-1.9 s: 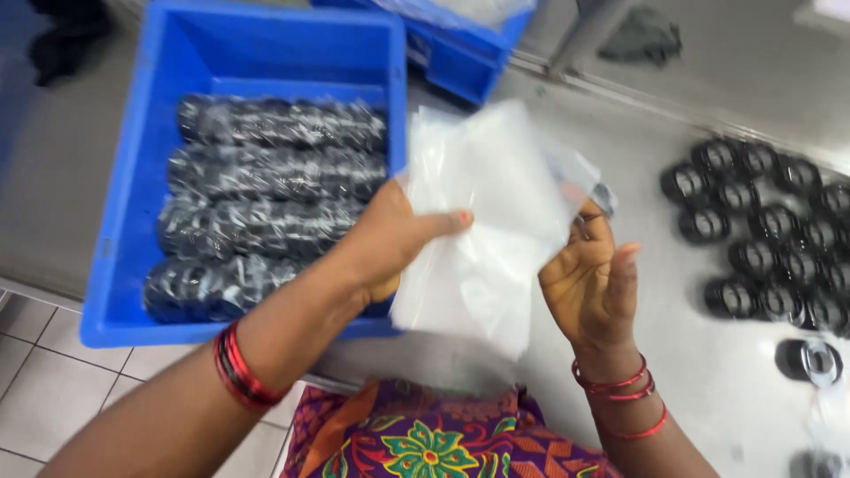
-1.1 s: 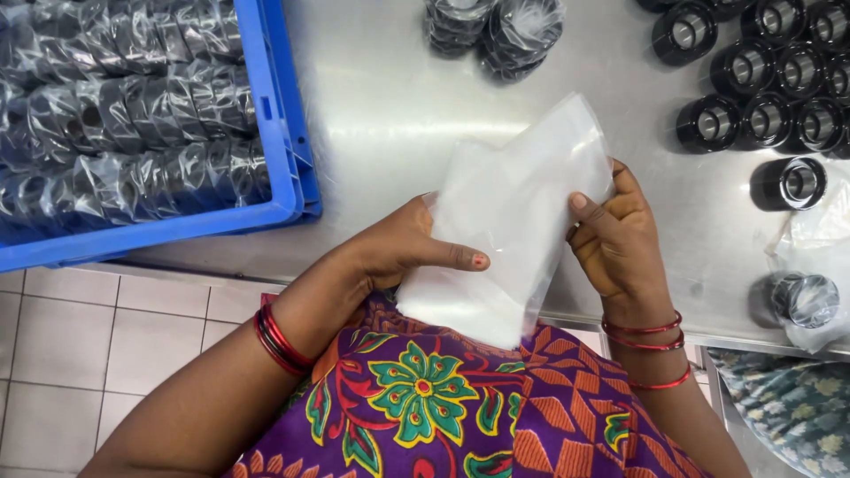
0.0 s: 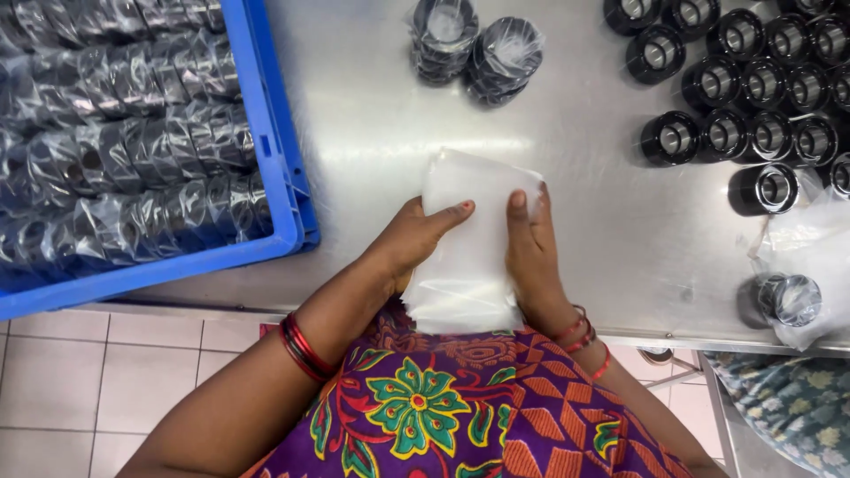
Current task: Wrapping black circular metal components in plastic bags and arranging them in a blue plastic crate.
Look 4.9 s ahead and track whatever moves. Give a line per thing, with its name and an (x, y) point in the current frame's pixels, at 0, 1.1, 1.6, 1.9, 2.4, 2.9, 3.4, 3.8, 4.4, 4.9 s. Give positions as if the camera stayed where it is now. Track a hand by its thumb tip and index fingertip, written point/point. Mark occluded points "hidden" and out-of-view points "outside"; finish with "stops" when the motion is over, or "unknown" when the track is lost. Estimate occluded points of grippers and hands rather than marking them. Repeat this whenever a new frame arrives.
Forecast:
stack of clear plastic bags: (471, 242) (471, 239) (498, 222) (503, 219) (507, 221) (459, 198) (451, 180) stops
black metal ring: (671, 138) (671, 138) (671, 138) (671, 138) (671, 138) (671, 138) (638, 187) (642, 255) (651, 242) (596, 190)
left hand: (469, 205)/(475, 207) (466, 203)/(460, 186) (492, 118)/(498, 162) (499, 115)/(513, 131) (509, 106)/(524, 128) (541, 184)/(509, 156) (515, 249)/(503, 242) (546, 229)/(541, 226) (558, 224)/(554, 222) (598, 204)/(595, 203)
right hand: (518, 195)/(507, 179) (511, 193)/(506, 168) (506, 143)/(506, 155) (512, 137)/(508, 151) (531, 119)/(524, 143) (627, 192)/(689, 132) (593, 221)/(637, 173) (592, 280)/(638, 234) (608, 273)/(638, 219) (596, 272)/(599, 200)

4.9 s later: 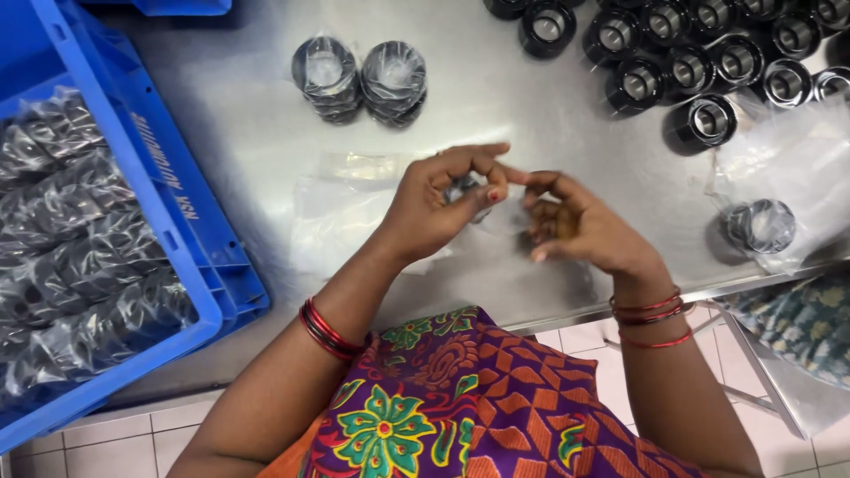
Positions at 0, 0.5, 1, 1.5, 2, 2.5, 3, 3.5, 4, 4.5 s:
black metal ring: (467, 197) (488, 196) (497, 129) (458, 116) (458, 116) (458, 116) (458, 116) (458, 116) hidden hidden
black metal ring: (547, 28) (547, 28) (547, 28) (527, 128) (477, 224) (473, 214) (466, 203) (476, 170) (454, 113) (454, 113)
black metal ring: (612, 36) (612, 36) (612, 36) (612, 36) (612, 36) (612, 36) (612, 36) (612, 36) (520, 88) (522, 178)
left hand: (504, 195)/(501, 195) (469, 225)/(465, 217) (458, 238)/(455, 229) (456, 217)/(448, 209) (457, 217)/(455, 212) (492, 208)/(481, 204) (480, 213)/(475, 207) (462, 226)/(456, 203) (460, 246)/(457, 242) (459, 224)/(454, 217)
right hand: (537, 255)/(522, 182) (486, 202)/(482, 192) (512, 172)/(507, 107) (513, 157)/(542, 81) (491, 237)/(488, 194) (484, 277)/(458, 183) (469, 203)/(454, 184) (473, 173)/(475, 160) (529, 124)/(506, 58) (529, 214)/(505, 155)

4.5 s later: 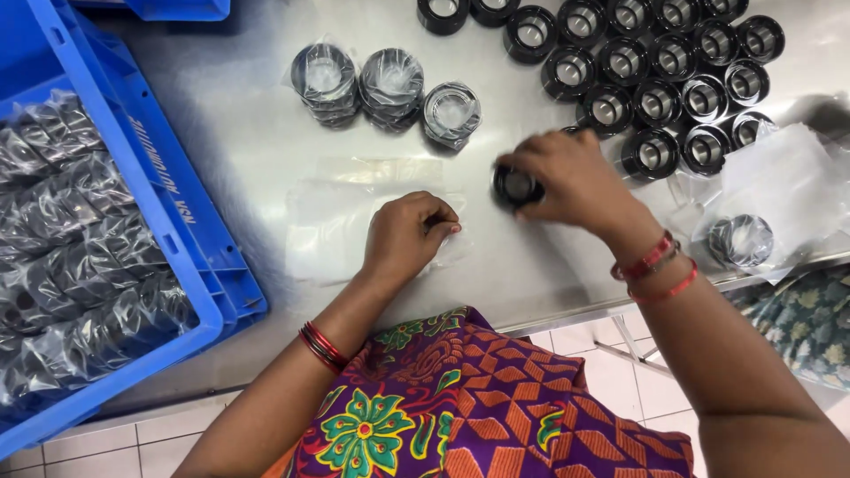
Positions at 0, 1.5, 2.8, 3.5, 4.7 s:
black metal ring: (518, 183) (415, 219) (444, 197) (463, 109) (463, 109)
black metal ring: (574, 137) (574, 137) (574, 137) (579, 171) (456, 211)
left hand: (457, 228)/(452, 222) (391, 228)/(392, 220) (444, 230)/(437, 216) (485, 241)/(477, 229) (467, 220)/(460, 216)
right hand: (525, 218)/(501, 160) (452, 227)/(444, 207) (464, 182)/(445, 191) (571, 208)/(567, 141) (488, 212)/(500, 184)

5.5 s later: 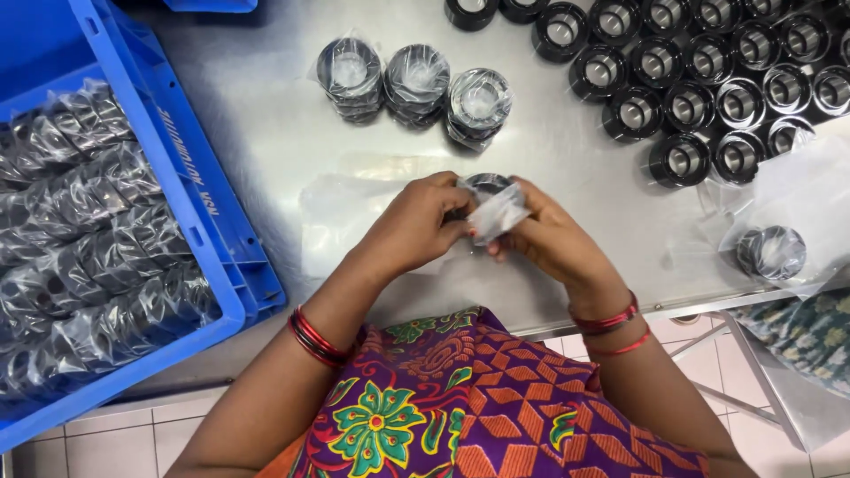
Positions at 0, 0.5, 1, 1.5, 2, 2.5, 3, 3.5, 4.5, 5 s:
black metal ring: (479, 98) (479, 98) (463, 95) (353, 16) (363, 21) stops
black metal ring: (491, 202) (507, 175) (485, 154) (384, 89) (390, 88) (390, 88) (390, 88) (390, 88) (390, 88) hidden
black metal ring: (470, 8) (470, 8) (470, 8) (470, 8) (459, 38) (511, 216) (422, 210) (459, 200) (452, 157) (412, 84)
black metal ring: (560, 31) (560, 31) (560, 31) (560, 31) (560, 31) (560, 31) (560, 31) (560, 31) (560, 31) (542, 92)
stack of bagged black rings: (351, 78) (351, 78) (328, 82) (233, 85) (258, 85) stops
stack of bagged black rings: (417, 85) (417, 85) (406, 88) (293, 39) (304, 46) stops
left hand: (471, 230)/(472, 216) (420, 177)/(410, 121) (414, 126)/(406, 43) (345, 82)/outside (449, 236)/(443, 234) (449, 209)/(446, 202) (448, 205)/(447, 199) (466, 142)/(468, 141) (441, 207)/(437, 196) (443, 254)/(456, 239)
right hand: (498, 209)/(490, 194) (499, 224)/(519, 149) (478, 193)/(501, 79) (389, 128)/(403, 3) (467, 76)/(441, 11) (512, 239)/(512, 163) (469, 203)/(479, 160) (462, 238)/(485, 120) (449, 171)/(455, 155) (511, 78)/(495, 26)

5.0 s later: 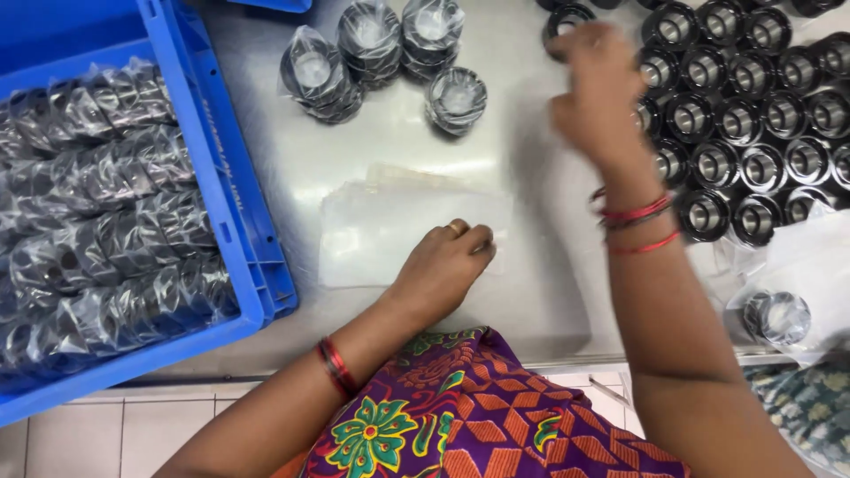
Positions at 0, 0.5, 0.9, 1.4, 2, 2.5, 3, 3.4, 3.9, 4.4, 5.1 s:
black metal ring: (590, 125) (577, 158) (572, 220) (518, 218) (453, 191) (507, 186) (484, 111) (475, 84) stops
black metal ring: hidden hidden hidden hidden hidden (526, 189) (526, 189) (526, 189) (526, 189) (526, 189) (548, 194)
left hand: (474, 263)/(489, 250) (503, 216)/(498, 216) (510, 218)/(505, 211) (494, 219)/(492, 212) (460, 181)/(458, 176) (493, 198)/(486, 190) (455, 205)/(448, 172) (458, 221)/(464, 216) (462, 214)/(455, 205) (459, 220)/(451, 210) (472, 232)/(470, 230)
right hand: (563, 99)/(555, 46) (562, 193)/(577, 136) (564, 246)/(567, 196) (510, 214)/(533, 212) (487, 210)/(513, 142) (488, 185)/(496, 150) (484, 129)/(491, 102) (537, 128)/(506, 86) (475, 206)/(473, 220) (461, 211)/(473, 221) (542, 234)/(540, 169)

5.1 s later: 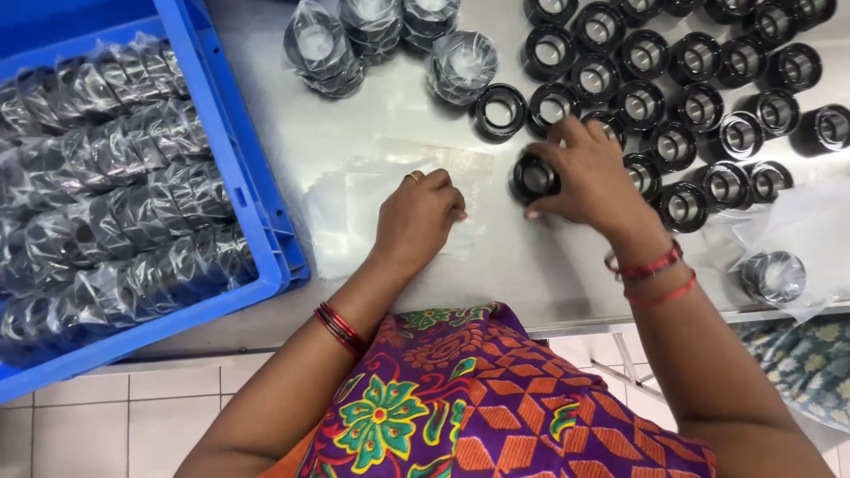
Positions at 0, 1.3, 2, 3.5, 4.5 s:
black metal ring: (464, 64) (464, 64) (464, 64) (463, 65) outside
black metal ring: (535, 177) (409, 209) (439, 185) (378, 237) (378, 237)
stack of bagged black rings: (323, 52) (323, 52) (323, 52) (337, 57) (84, 54)
left hand: (460, 218)/(457, 216) (410, 214)/(394, 177) (454, 141)/(450, 133) (376, 95)/outside (143, 95)/outside
right hand: (531, 218)/(528, 151) (449, 224)/(447, 198) (427, 212)/(439, 139) (441, 106)/(473, 8) (161, 80)/outside

